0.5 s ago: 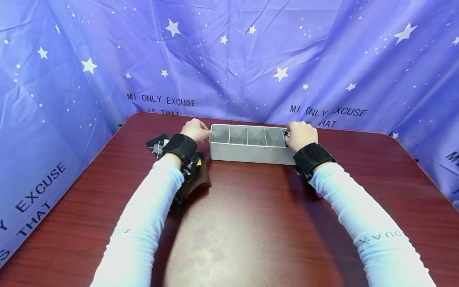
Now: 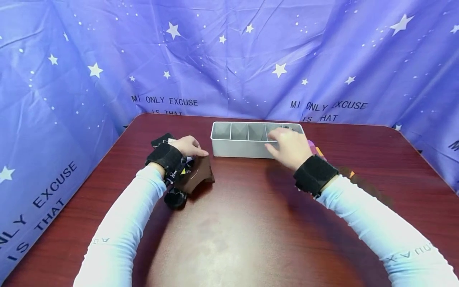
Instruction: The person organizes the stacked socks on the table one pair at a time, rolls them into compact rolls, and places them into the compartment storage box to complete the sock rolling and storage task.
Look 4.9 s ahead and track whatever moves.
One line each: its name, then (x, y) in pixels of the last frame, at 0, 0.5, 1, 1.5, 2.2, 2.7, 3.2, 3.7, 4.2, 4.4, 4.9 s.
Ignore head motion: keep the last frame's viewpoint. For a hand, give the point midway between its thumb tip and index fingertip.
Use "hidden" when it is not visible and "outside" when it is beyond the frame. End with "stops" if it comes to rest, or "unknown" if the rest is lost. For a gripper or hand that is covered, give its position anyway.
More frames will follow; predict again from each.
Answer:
brown socks with COTTON lettering: (197, 174) (219, 182) (252, 189) (261, 202) (258, 195) (257, 201) (256, 204) (258, 207) (255, 198) stops
left hand: (208, 156) (239, 165) (240, 191) (260, 190) (260, 173) (266, 179) (265, 181) (271, 186) (258, 246) (257, 246) (257, 237)
right hand: (273, 141) (246, 177) (283, 175) (283, 200) (270, 223) (261, 255) (264, 255) (281, 225) (279, 246) stops

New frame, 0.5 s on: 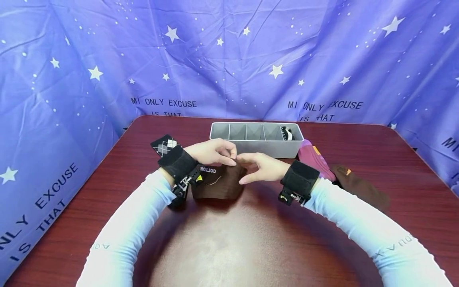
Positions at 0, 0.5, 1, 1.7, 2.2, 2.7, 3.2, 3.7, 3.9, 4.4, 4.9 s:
brown socks with COTTON lettering: (218, 181) (250, 188) (259, 199) (256, 192) (255, 199) (254, 202) (256, 204) (253, 195) stops
left hand: (238, 164) (238, 189) (259, 188) (258, 171) (264, 178) (264, 179) (269, 183) (257, 242) (255, 242) (255, 234) (255, 233)
right hand: (244, 175) (280, 173) (280, 197) (268, 219) (260, 251) (262, 251) (278, 221) (277, 242) (278, 241) (280, 241) (280, 238)

